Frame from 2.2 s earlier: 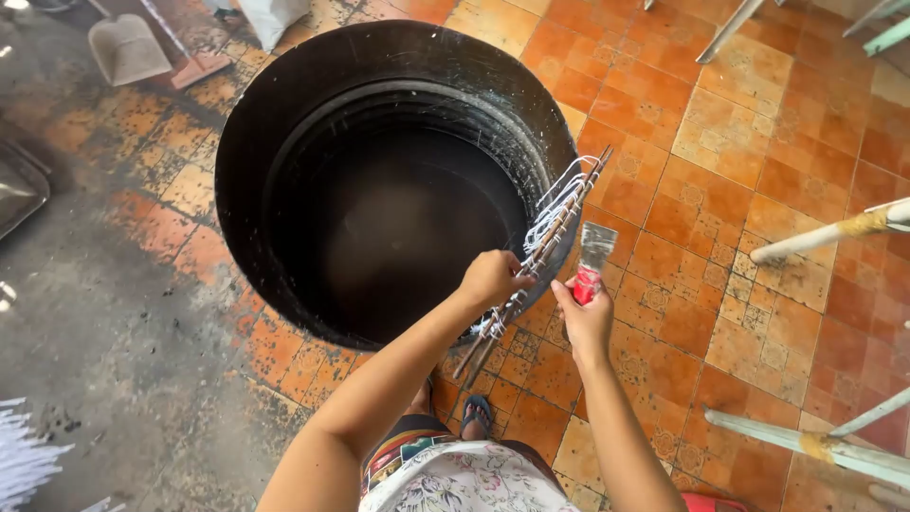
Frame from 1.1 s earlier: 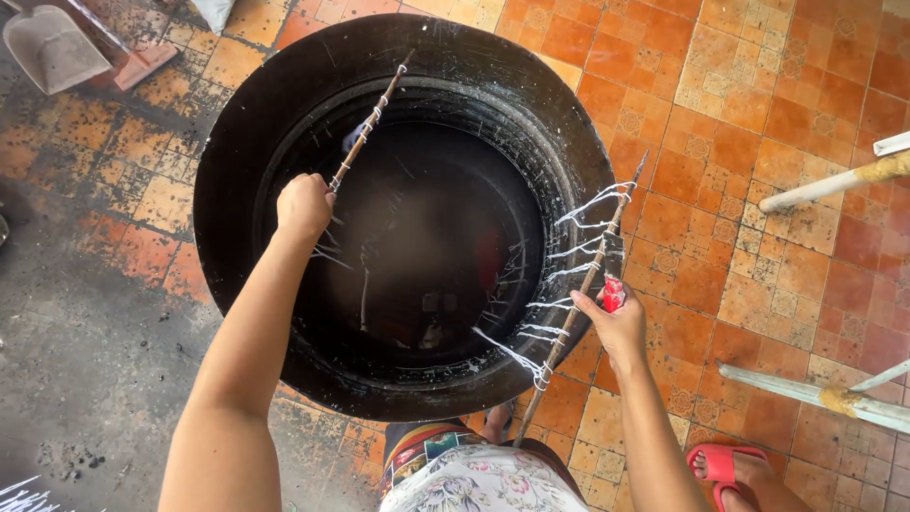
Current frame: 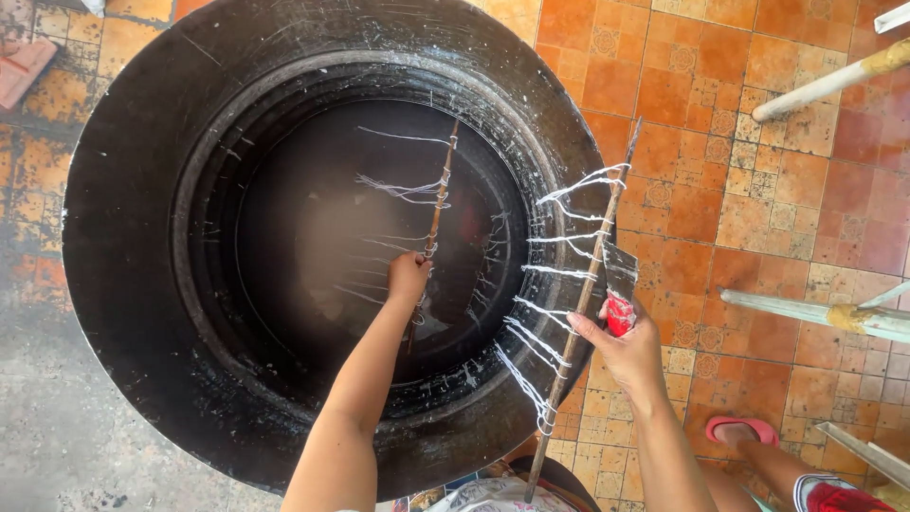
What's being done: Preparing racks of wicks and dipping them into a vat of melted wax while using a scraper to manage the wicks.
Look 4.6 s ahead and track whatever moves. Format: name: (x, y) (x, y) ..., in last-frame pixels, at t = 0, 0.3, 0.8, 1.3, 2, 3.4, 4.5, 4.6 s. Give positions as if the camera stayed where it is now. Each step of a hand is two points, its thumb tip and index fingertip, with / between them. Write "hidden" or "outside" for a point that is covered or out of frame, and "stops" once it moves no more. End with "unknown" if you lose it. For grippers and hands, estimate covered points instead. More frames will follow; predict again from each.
wooden rod with white wicks: (432, 239) (436, 237) (435, 236) (428, 238) (392, 247) (304, 344) (357, 352) (356, 355)
metal scraper with red handle: (619, 299) (619, 299) (619, 298) (618, 297) (683, 298) (410, 257) (446, 281) (445, 284)
left hand: (429, 264)/(424, 265) (434, 266)/(428, 266) (430, 267)/(425, 267) (424, 267)/(419, 268) (380, 275)/(374, 271) (280, 371)/(278, 361) (343, 381)/(338, 370) (353, 382)/(346, 368)
right hand: (568, 318)/(599, 317) (570, 319)/(600, 318) (573, 318)/(601, 315) (572, 317)/(601, 313) (625, 307)/(643, 326) (437, 282)/(426, 261) (464, 313)/(453, 288) (467, 317)/(456, 292)

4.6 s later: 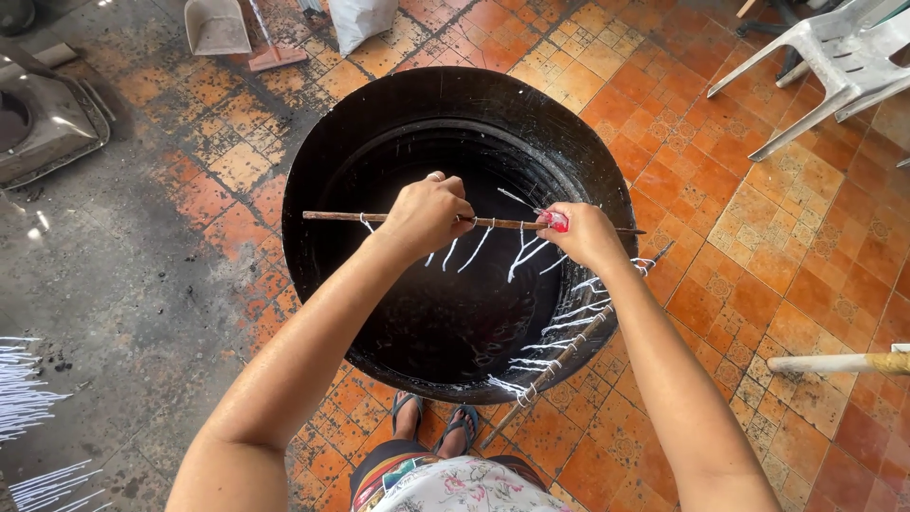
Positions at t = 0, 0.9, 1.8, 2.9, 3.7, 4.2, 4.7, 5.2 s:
wooden rod with white wicks: (473, 222) (472, 228) (478, 230) (471, 232) (474, 230) (472, 225) (465, 217) (473, 196)
metal scraper with red handle: (540, 213) (539, 215) (536, 216) (534, 217) (527, 208) (553, 206) (629, 192) (558, 228)
left hand: (467, 230)/(468, 221) (454, 232)/(454, 226) (396, 233)/(398, 225) (356, 239)/(359, 227) (362, 241)/(356, 233) (355, 235)/(349, 230) (347, 231)/(342, 227) (342, 223)/(338, 221)
right hand: (541, 238)/(541, 224) (538, 239)/(538, 227) (538, 243)/(538, 229) (533, 242)/(534, 228) (519, 231)/(524, 219) (544, 228)/(549, 216) (610, 194)/(626, 199) (550, 233)/(561, 238)

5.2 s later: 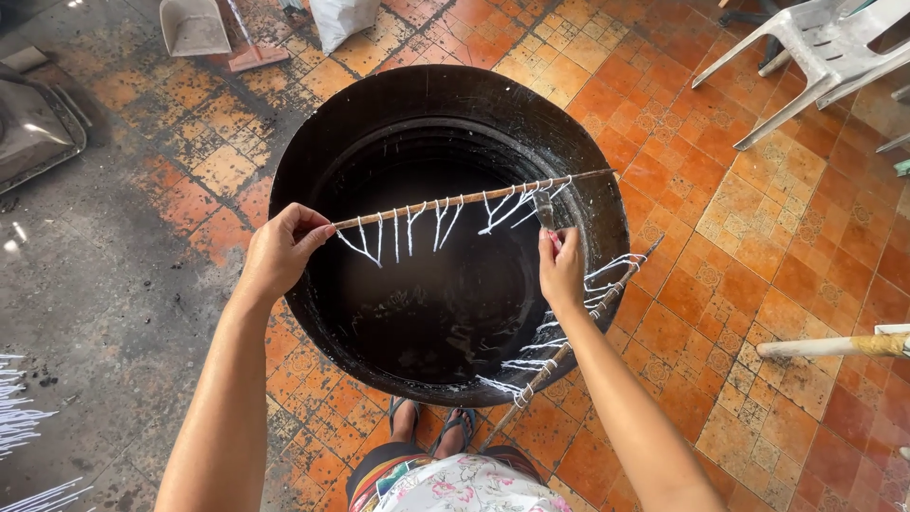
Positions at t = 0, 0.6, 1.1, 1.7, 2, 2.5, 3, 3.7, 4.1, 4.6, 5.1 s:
wooden rod with white wicks: (462, 199) (459, 162) (454, 146) (451, 143) (449, 147) (456, 148) (458, 146) (458, 161) (461, 162) (463, 159) (474, 160)
metal scraper with red handle: (549, 228) (513, 240) (516, 237) (486, 244) (487, 248) (495, 214) (488, 269) (535, 185) (508, 220) (497, 260) (490, 233)
left hand: (329, 232)/(325, 229) (302, 203)/(296, 202) (304, 193)/(296, 192) (299, 195)/(289, 197) (301, 199)/(293, 201) (307, 201)/(298, 202) (304, 201)/(295, 202) (306, 215)/(298, 216) (302, 218)/(294, 219) (300, 216)/(292, 220) (313, 219)/(304, 220)
right hand: (541, 234)/(552, 238) (510, 246)/(525, 251) (512, 245)/(528, 249) (484, 250)/(500, 250) (488, 255)/(502, 260) (489, 219)/(504, 223) (491, 272)/(506, 268) (526, 190)/(537, 193) (506, 227)/(518, 230) (501, 262)/(513, 265) (490, 242)/(501, 243)

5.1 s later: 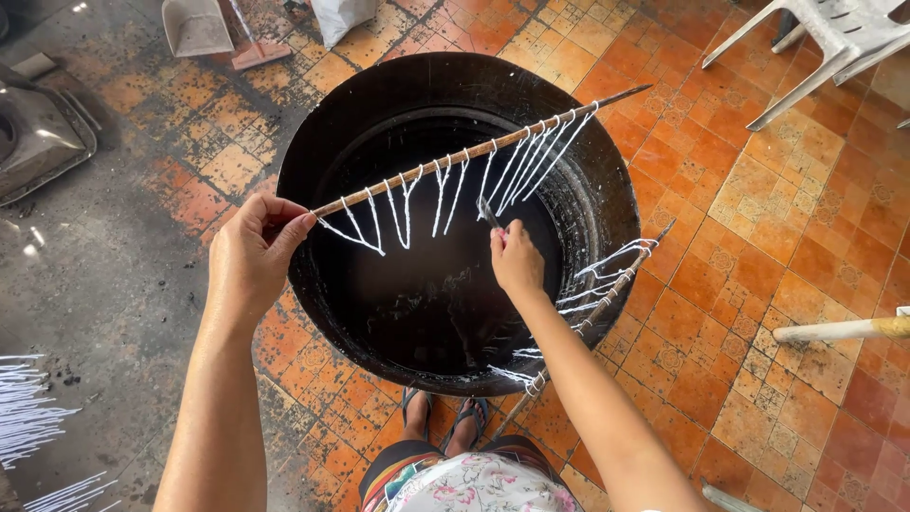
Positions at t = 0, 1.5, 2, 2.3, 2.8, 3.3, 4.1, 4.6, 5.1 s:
wooden rod with white wicks: (473, 151) (481, 158) (493, 157) (502, 150) (504, 144) (509, 144) (536, 151) stops
metal scraper with red handle: (495, 225) (510, 218) (478, 227) (468, 255) (458, 247) (459, 289) (477, 243) (469, 270) (450, 262)
left hand: (310, 217)/(302, 219) (325, 224)/(316, 225) (329, 223)/(320, 227) (331, 221)/(321, 222) (337, 217)/(327, 221) (340, 216)/(330, 220) (364, 224)/(354, 226) (363, 222)/(356, 225) (376, 227)/(368, 227)
right hand: (495, 234)/(506, 235) (503, 234)/(504, 233) (474, 239)/(486, 233) (472, 266)/(486, 262) (459, 261)/(468, 256) (468, 301)/(480, 292) (478, 251)/(487, 247) (476, 279)/(485, 273) (447, 275)/(457, 267)

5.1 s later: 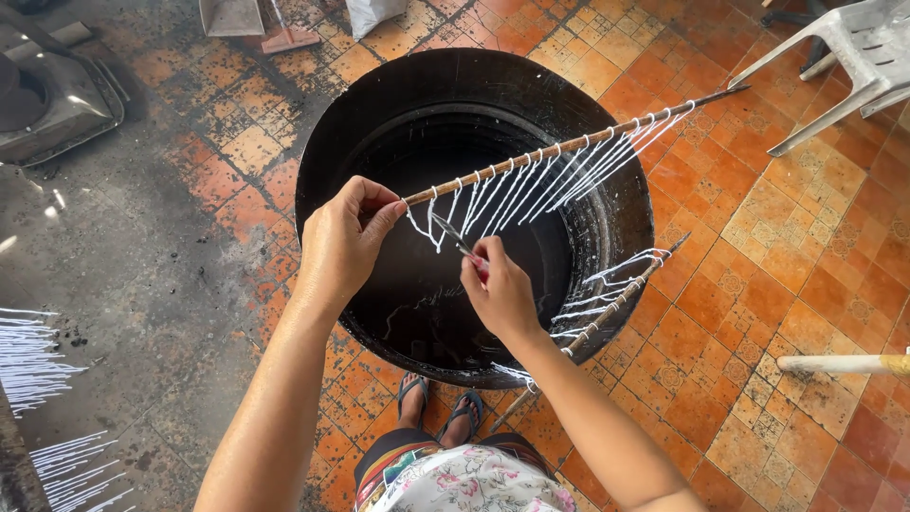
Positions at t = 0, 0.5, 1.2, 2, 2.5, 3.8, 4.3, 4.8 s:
wooden rod with white wicks: (563, 146) (568, 148) (581, 156) (575, 156) (560, 149) (549, 195) (363, 336) outside
metal scraper with red handle: (466, 250) (447, 277) (446, 263) (520, 242) (479, 242) (505, 236) (451, 338) outside
left hand: (402, 205)/(394, 205) (402, 207)/(397, 207) (413, 213)/(405, 212) (403, 213)/(395, 212) (395, 215)/(384, 212) (379, 277)/(370, 275) (166, 476)/(154, 475) outside
right hand: (463, 263)/(473, 256) (452, 287)/(462, 282) (448, 273)/(460, 268) (498, 244)/(511, 248) (476, 250)/(485, 252) (480, 266)/(498, 278) (391, 365)/(381, 348) outside

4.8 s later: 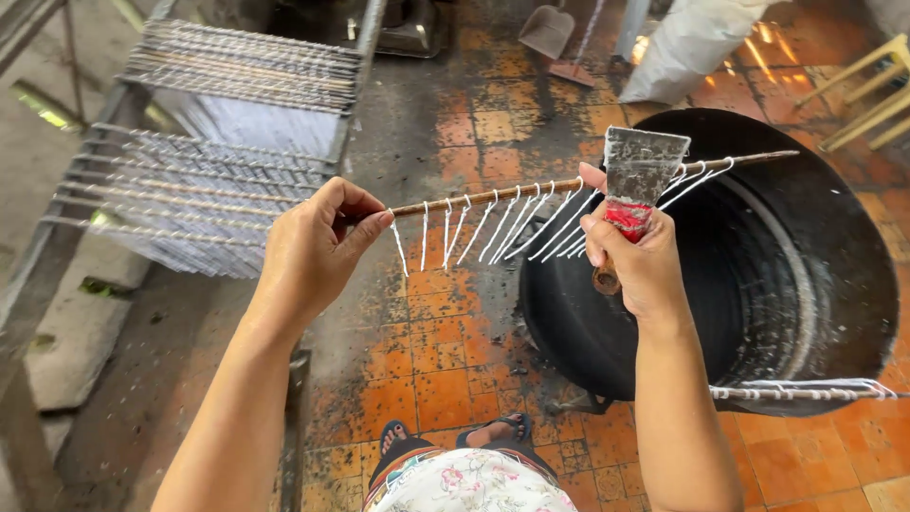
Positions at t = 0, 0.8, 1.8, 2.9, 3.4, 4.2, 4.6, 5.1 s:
wooden rod with white wicks: (580, 183) (161, 229) outside outside (75, 273) (121, 235) (118, 232) (100, 222)
metal scraper with red handle: (630, 206) (267, 234) (205, 112) (184, 206) (294, 258) (298, 260) (293, 258) (300, 276)
left hand: (382, 223)/(377, 216) outside outside outside outside (14, 227)/(18, 221) (11, 226)/(7, 218) (226, 293)/(235, 273)
right hand: (581, 219)/(579, 191) (258, 265)/(272, 276) (160, 121)/(171, 103) (167, 220)/(177, 215) (273, 265)/(280, 261) (278, 262)/(287, 260) (272, 257)/(285, 256) (303, 258)/(288, 270)

